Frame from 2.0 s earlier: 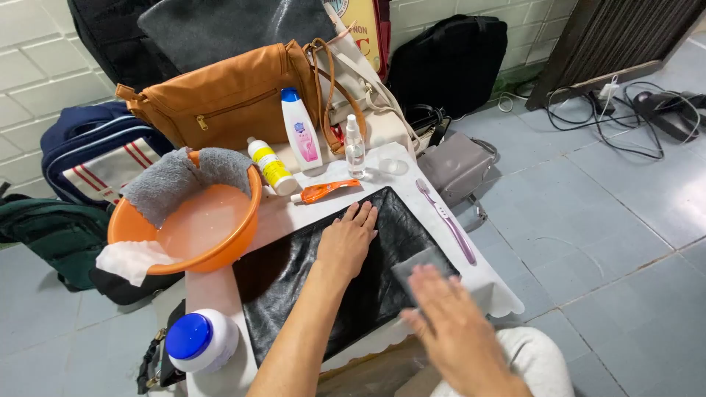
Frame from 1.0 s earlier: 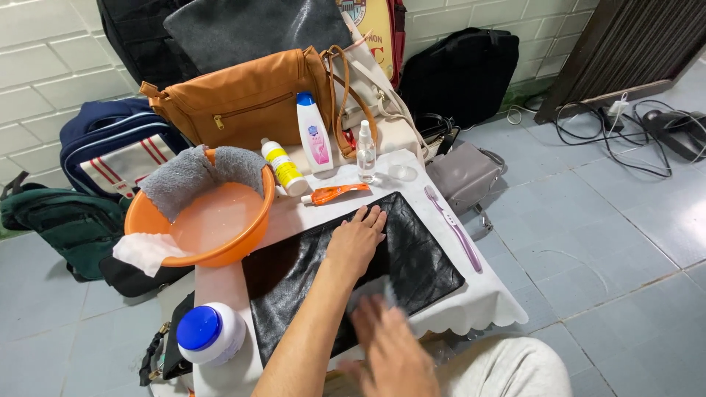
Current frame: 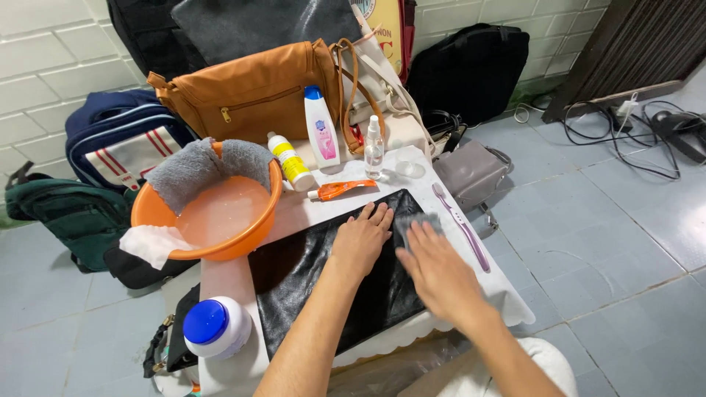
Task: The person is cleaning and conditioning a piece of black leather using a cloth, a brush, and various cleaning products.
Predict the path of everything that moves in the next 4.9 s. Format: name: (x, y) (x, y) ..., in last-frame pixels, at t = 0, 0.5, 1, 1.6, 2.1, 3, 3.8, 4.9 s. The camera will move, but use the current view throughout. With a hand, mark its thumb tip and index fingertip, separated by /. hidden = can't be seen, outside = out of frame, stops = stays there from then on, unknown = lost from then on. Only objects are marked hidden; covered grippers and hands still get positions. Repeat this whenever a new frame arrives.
small grey cleaning cloth: (419, 230) (430, 236) (419, 228) (411, 276) (399, 203) (372, 217) (362, 225) (336, 262)
left hand: (388, 232)/(390, 209) (387, 233)/(385, 209) (385, 232)/(386, 210) (382, 255)/(377, 224) (370, 296)/(356, 264) (381, 328)/(347, 256) (334, 363)/(302, 326) (314, 364)/(281, 340)
right hand: (400, 254)/(410, 231) (407, 273)/(421, 236) (401, 261)/(409, 229) (392, 322)/(399, 286) (384, 236)/(390, 207) (353, 250)/(358, 217) (344, 263)/(347, 225) (335, 302)/(330, 265)

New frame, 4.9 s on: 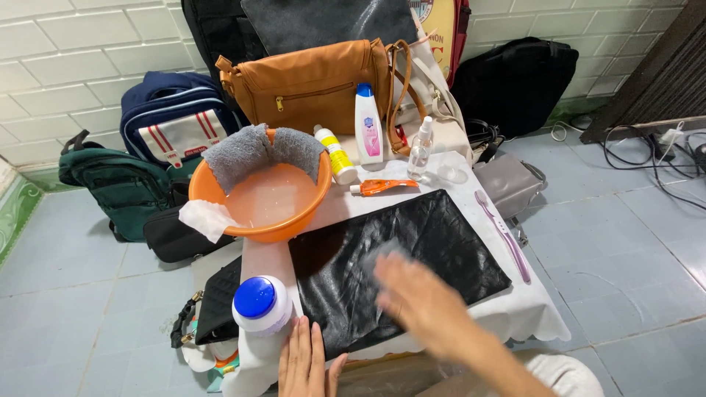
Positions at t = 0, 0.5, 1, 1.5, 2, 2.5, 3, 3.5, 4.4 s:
small grey cleaning cloth: (384, 259) (401, 219) (390, 216) (320, 273) (314, 283) (329, 306) (467, 270) (342, 329) (329, 298)
right hand: (382, 297)/(376, 262) (375, 250)/(387, 221) (343, 281)/(346, 249) (318, 306)/(313, 275) (321, 327)/(302, 298) (328, 359)/(316, 323) (443, 298)/(451, 269) (339, 378)/(335, 344) (319, 348)/(319, 313)

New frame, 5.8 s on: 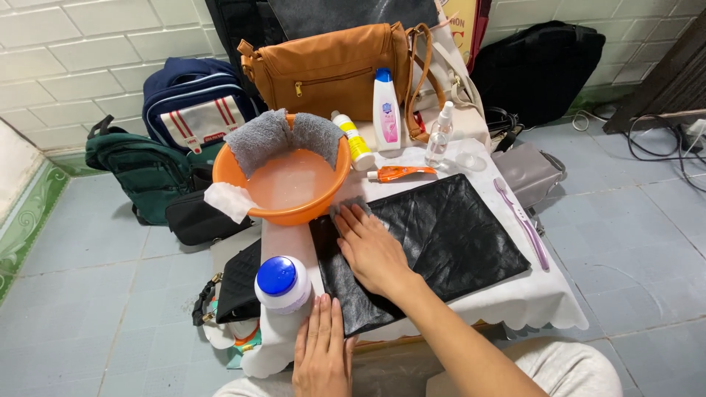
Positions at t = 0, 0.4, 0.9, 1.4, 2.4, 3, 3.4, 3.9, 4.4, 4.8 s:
small grey cleaning cloth: (350, 212) (369, 300) (369, 207) (389, 294) (413, 275) (411, 252) (432, 256) (429, 219) (458, 232) (442, 203)
right hand: (342, 244)/(340, 220) (367, 349)/(357, 313) (363, 239)/(359, 215) (392, 333)/(379, 298) (408, 310)/(399, 282) (399, 292)/(398, 259) (421, 295)/(420, 260) (416, 251)/(417, 225) (452, 261)/(446, 233) (432, 234)/(430, 207)

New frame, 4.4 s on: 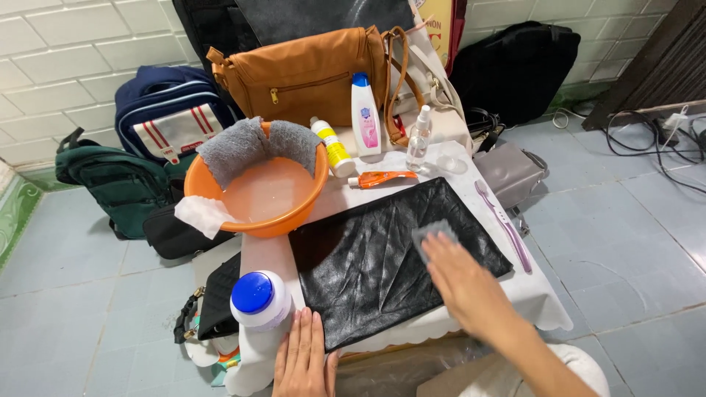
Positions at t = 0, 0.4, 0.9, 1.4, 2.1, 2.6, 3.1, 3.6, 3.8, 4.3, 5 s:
small grey cleaning cloth: (435, 238) (418, 209) (449, 226) (442, 189) (453, 206) (489, 254) (466, 219) (462, 270) (440, 279) (409, 284) (391, 306)
left hand: (336, 355)/(316, 320) (337, 354)/(317, 319) (336, 354)/(317, 318) (393, 321)/(357, 281) (427, 218)/(423, 195) (437, 224)/(422, 196) (428, 220)/(422, 196) stops
right hand: (430, 267)/(424, 239) (409, 241)/(407, 214) (441, 255)/(437, 227) (435, 214)/(431, 192) (445, 230)/(440, 207) (475, 280)/(475, 255) (460, 242)/(456, 222) (454, 305)/(448, 274) (447, 314)/(438, 282) (406, 330)/(400, 302) (384, 353)/(373, 321)

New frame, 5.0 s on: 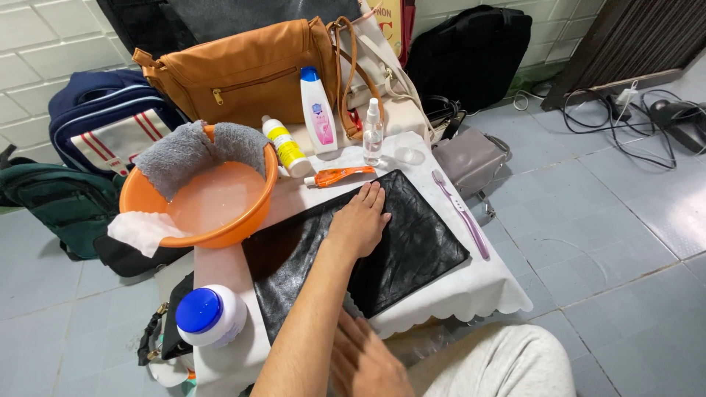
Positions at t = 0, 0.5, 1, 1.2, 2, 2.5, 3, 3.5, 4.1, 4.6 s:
small grey cleaning cloth: (350, 308) (377, 280) (357, 311) (355, 311) (380, 330) (392, 349) (366, 343) (357, 260) (380, 201) (364, 281)
left hand: (385, 215)/(380, 190) (386, 217)/(380, 192) (372, 219)/(370, 198) (352, 248)/(348, 219) (368, 352)/(379, 311) (380, 352)/(384, 335) (344, 335)/(362, 328) (311, 367)/(289, 340) (298, 362)/(290, 343) (295, 364)/(290, 343)
right hand: (345, 357)/(331, 325) (352, 342)/(367, 291) (360, 346)/(365, 310) (376, 335)/(369, 315) (387, 350)/(369, 330) (415, 348)/(387, 344) (395, 351)/(356, 330) (368, 298)/(355, 266) (395, 234)/(373, 210) (388, 305)/(366, 283)

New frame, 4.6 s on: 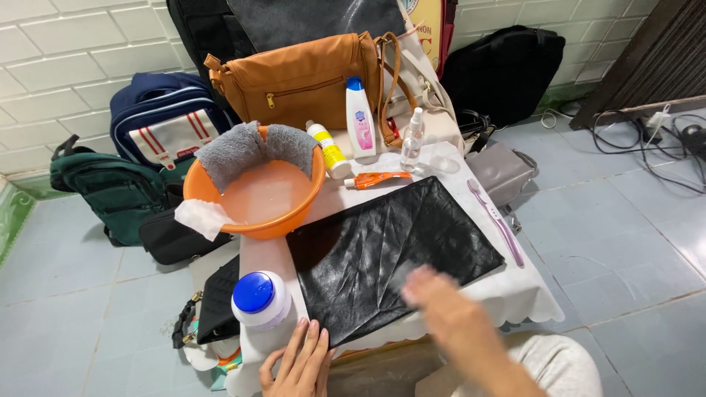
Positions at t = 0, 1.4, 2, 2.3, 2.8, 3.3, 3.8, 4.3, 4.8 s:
small grey cleaning cloth: (406, 280) (344, 275) (313, 252) (300, 257) (416, 209) (369, 265) (446, 271) (357, 328) (345, 322)
right hand: (428, 306)/(408, 282) (364, 297)/(340, 277) (329, 279)/(313, 259) (318, 288)/(298, 269) (435, 232)/(412, 216) (389, 289)/(366, 266) (459, 305)/(440, 272) (381, 357)/(361, 333) (357, 354)/(343, 326)

